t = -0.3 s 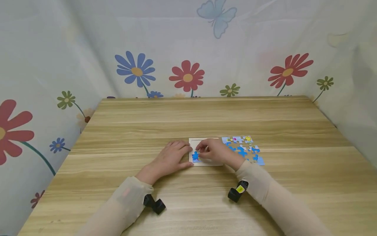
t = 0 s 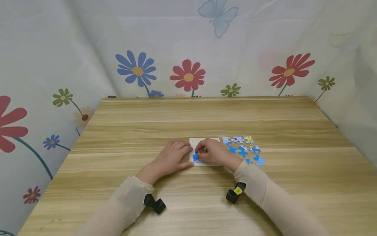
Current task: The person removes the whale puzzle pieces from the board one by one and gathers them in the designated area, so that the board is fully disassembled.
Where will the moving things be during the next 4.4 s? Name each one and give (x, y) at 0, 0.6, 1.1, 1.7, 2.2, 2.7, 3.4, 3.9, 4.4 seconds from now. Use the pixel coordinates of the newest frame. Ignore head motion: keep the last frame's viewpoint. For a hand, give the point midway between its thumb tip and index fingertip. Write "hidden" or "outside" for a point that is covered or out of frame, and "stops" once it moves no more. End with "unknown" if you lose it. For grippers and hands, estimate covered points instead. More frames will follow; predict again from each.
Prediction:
blue whale puzzle corner piece: (196, 157) (197, 157) (198, 155) (207, 150) (216, 151) (225, 155) (230, 161) stops
right hand: (193, 153) (195, 152) (196, 150) (204, 144) (214, 145) (221, 149) (226, 155) stops

